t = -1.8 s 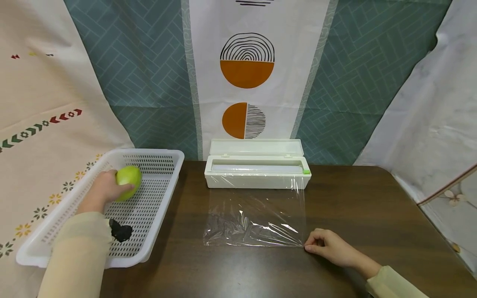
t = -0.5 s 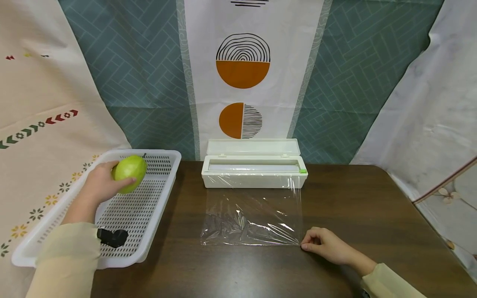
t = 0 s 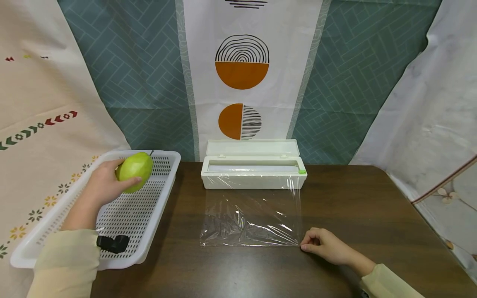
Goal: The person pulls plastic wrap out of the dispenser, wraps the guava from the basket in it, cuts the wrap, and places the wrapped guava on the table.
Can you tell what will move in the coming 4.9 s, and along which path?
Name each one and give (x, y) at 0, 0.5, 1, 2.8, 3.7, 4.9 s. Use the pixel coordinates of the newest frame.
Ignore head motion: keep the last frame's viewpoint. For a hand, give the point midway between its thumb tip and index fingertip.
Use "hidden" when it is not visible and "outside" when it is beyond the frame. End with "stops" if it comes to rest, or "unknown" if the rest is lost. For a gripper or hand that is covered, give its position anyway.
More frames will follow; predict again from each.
green guava: (136, 171) (144, 168) (152, 167) (193, 179) (214, 189) (235, 202)
left hand: (131, 169) (141, 165) (148, 165) (188, 179) (210, 189) (230, 202)

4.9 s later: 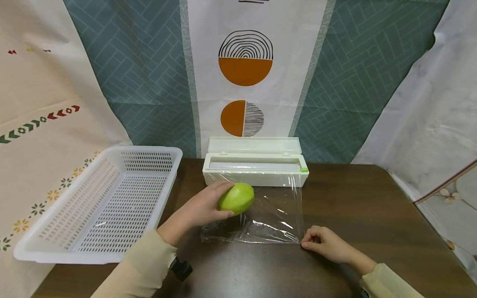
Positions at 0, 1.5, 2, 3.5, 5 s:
green guava: (236, 199) (258, 209) stops
clear plastic wrap sheet: (256, 215) (256, 225) (257, 226) (258, 212) (257, 209)
left hand: (232, 199) (254, 209) (248, 209) (217, 234) (220, 223)
right hand: (300, 247) (300, 247) (301, 245) (304, 234) (282, 205)

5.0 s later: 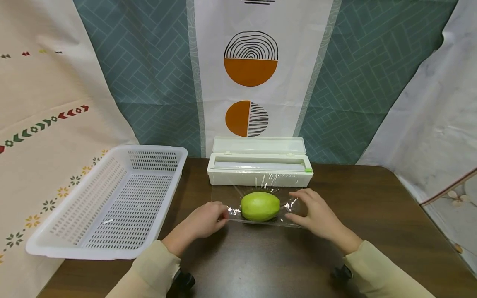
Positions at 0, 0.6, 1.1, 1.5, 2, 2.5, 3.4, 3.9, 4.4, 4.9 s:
green guava: (260, 207) (260, 206) (260, 206) (260, 203) (261, 202) (261, 199) (261, 194) (262, 192) (262, 191) (259, 189)
clear plastic wrap sheet: (261, 209) (260, 205) (260, 202) (260, 201) (261, 199) (261, 198) (261, 192) (262, 190) (262, 189) (259, 185)
left hand: (224, 222) (225, 220) (228, 213) (251, 217) (258, 215) (257, 209) (257, 199) (256, 198) (257, 194) (258, 190)
right hand: (286, 205) (259, 209) (260, 206) (259, 201) (261, 196) (260, 194) (263, 199) (264, 196) (263, 195) (261, 190)

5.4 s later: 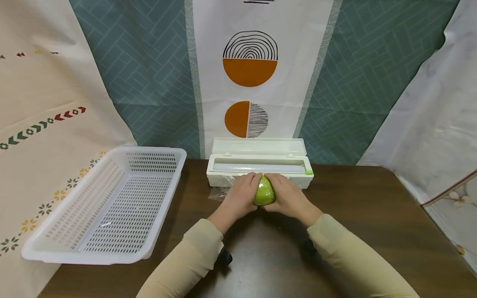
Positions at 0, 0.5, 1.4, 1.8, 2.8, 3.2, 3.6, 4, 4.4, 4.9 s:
green guava: (263, 191) (265, 197) (266, 209) (267, 216) (269, 236) (268, 226) (267, 224) (266, 221) (268, 218) (266, 212)
clear plastic wrap sheet: (263, 187) (265, 189) (263, 193) (263, 196) (264, 207) (264, 200) (264, 198) (264, 197) stops
left hand: (257, 190) (257, 196) (259, 210) (260, 217) (262, 240) (261, 230) (262, 227) (260, 216) (261, 219) (260, 214)
right hand: (261, 192) (261, 197) (262, 211) (263, 221) (266, 240) (265, 224) (265, 226) (264, 221) (265, 216) (265, 212)

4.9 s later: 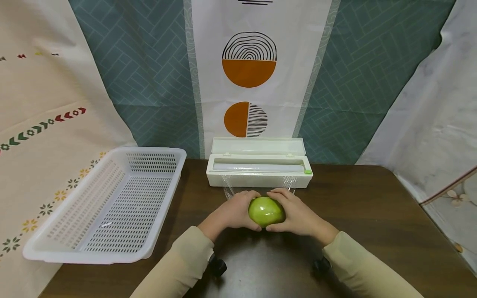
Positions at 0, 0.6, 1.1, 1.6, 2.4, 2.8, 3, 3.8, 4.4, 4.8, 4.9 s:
green guava: (265, 212) (264, 207) (266, 201) (264, 196) (265, 206) (266, 212) (266, 215) (266, 222) (265, 217) (264, 212) (264, 213)
left hand: (259, 214) (258, 204) (259, 202) (258, 199) (258, 210) (258, 215) (258, 218) (258, 225) (258, 220) (257, 211) (258, 212)
right hand: (264, 212) (263, 208) (265, 201) (265, 199) (267, 209) (268, 212) (269, 214) (269, 221) (265, 222) (263, 216) (263, 214)

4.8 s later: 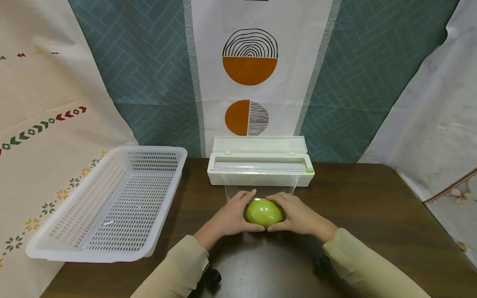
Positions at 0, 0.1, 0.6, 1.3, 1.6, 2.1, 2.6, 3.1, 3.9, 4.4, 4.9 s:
green guava: (265, 213) (265, 213) (265, 207) (268, 206) (273, 206) stops
clear plastic wrap sheet: (263, 195) (263, 195) (264, 193) (269, 194) (283, 201) stops
left hand: (259, 210) (260, 211) (260, 209) (261, 201) (266, 195) (280, 187) (293, 181) (303, 177) (309, 172) (305, 171) (300, 171)
right hand: (264, 215) (264, 213) (266, 208) (283, 199) (294, 193) (308, 184) (313, 175) (316, 169) (312, 169) stops

